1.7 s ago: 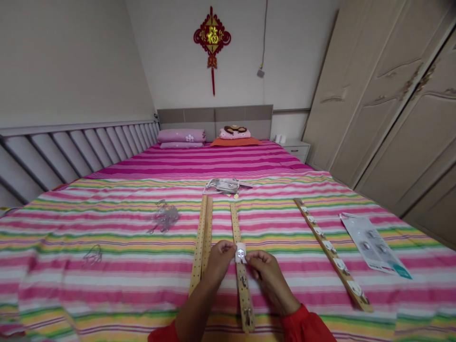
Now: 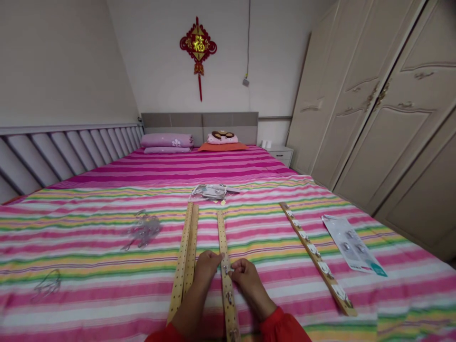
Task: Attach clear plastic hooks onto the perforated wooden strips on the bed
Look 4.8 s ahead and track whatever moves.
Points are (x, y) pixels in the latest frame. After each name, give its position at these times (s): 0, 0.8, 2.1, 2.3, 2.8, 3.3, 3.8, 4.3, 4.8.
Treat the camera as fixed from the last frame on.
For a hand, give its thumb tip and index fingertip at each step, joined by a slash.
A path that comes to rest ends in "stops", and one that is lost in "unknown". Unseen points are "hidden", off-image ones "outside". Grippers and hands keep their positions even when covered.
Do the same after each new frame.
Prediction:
clear plastic adhesive hook: hidden hidden hidden hidden hidden (150, 230) (154, 237) (193, 269) (213, 287)
left hand: (222, 253)/(217, 262) (220, 249)/(215, 262) (222, 247)/(218, 263) (218, 251)/(213, 262) (150, 233)/(149, 229) (152, 234)/(153, 240) (154, 241)/(156, 240) (184, 275)/(178, 275) (205, 290)/(202, 288)
right hand: (230, 272)/(234, 268) (229, 271)/(233, 269) (229, 270)/(232, 270) (229, 270)/(232, 271) (228, 267)/(232, 273) (228, 267)/(232, 273) (228, 267)/(233, 273) (233, 266)/(236, 273) (228, 283)/(226, 273)

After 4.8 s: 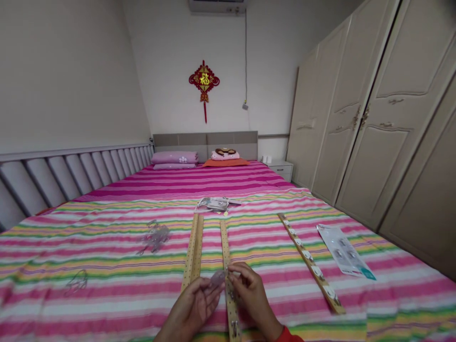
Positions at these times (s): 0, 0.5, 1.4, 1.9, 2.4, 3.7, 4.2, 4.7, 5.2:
clear plastic adhesive hook: (218, 278) (228, 265) (227, 254) stops
left hand: (211, 281)/(208, 279) (220, 266)/(218, 272) (225, 249)/(224, 251) (224, 249)/(222, 250) (224, 249)/(222, 252) (225, 245)/(219, 251) (214, 243)/(211, 250) (156, 248)/(153, 250) (161, 247)/(155, 255)
right hand: (229, 275)/(228, 268) (235, 267)/(235, 272) (232, 255)/(234, 261) (232, 253)/(235, 259) (231, 253)/(235, 259) (229, 256)/(234, 256) (231, 248)/(236, 259) stops

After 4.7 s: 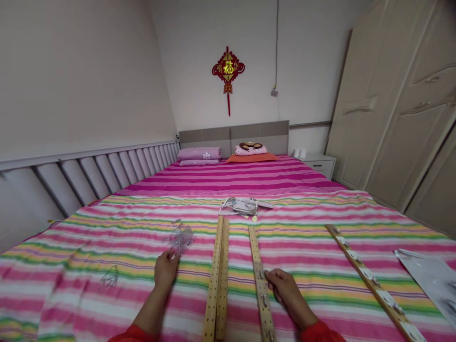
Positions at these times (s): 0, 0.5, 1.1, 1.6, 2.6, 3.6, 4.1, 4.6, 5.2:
clear plastic adhesive hook: (175, 249) (177, 252) (249, 271) (264, 266) (258, 248) (256, 252) stops
left hand: (179, 252)/(176, 253) (183, 254)/(178, 262) (241, 265)/(238, 264) (263, 267)/(260, 269) (258, 244)/(253, 246) (254, 247)/(250, 250) unknown
right hand: (264, 267)/(271, 281) (264, 267)/(272, 281) (263, 266)/(264, 278) (269, 264)/(271, 274) (263, 250)/(264, 254) (260, 252)/(262, 254) (258, 253)/(263, 252) (259, 255)/(263, 253) (263, 246)/(266, 260)

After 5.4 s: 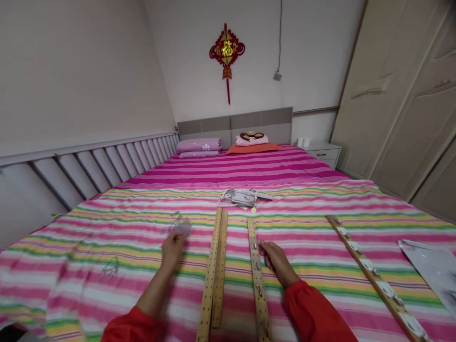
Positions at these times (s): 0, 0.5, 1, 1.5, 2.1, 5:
clear plastic adhesive hook: hidden (164, 243) (186, 231) (258, 241) (264, 241) (251, 222)
left hand: (185, 236)/(186, 235) (164, 245)/(163, 248) (184, 230)/(183, 235) (250, 241)/(251, 242) (261, 236)/(261, 236) unknown
right hand: (261, 238)/(263, 252) (261, 238)/(263, 252) (262, 238)/(264, 252) (269, 239)/(265, 239) (268, 241)/(266, 242) (255, 233)/(257, 233)

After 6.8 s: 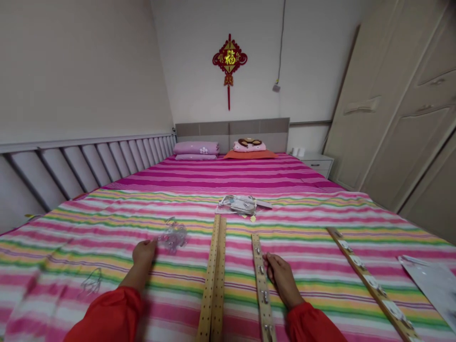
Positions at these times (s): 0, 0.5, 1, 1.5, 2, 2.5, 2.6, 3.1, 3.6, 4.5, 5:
clear plastic adhesive hook: (160, 238) (153, 242) (153, 242) (153, 242) (148, 255) (179, 238) (198, 238) (255, 274) (262, 276) outside outside
left hand: (156, 242)/(153, 245) (144, 241)/(143, 248) unknown
right hand: (267, 251)/(263, 260) (268, 252)/(264, 261) (268, 252)/(264, 262) (267, 253)/(264, 262) (266, 254)/(264, 263) (267, 254)/(264, 262) (268, 253)/(265, 260) (258, 263)/(253, 273) (269, 278)/(268, 280) (295, 321)/(298, 333) outside

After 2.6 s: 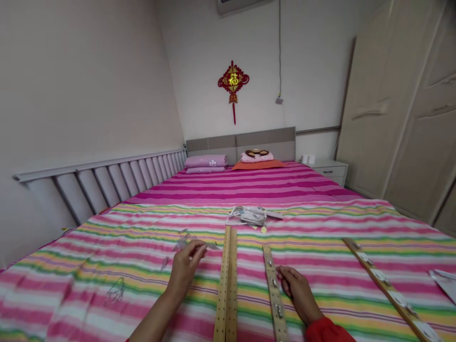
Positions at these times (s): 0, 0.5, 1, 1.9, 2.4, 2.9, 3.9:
clear plastic adhesive hook: (210, 247) (265, 283) (272, 285) outside outside outside (273, 266)
left hand: (205, 247)/(206, 245) (259, 279)/(259, 281) (268, 273)/(266, 274) outside outside/(275, 341) outside/(268, 319) (268, 254)/(267, 259)
right hand: (279, 264)/(277, 271) (267, 272)/(264, 283) (280, 287)/(279, 289) (308, 333)/outside outside outside/(279, 341) (279, 265)/(282, 272)

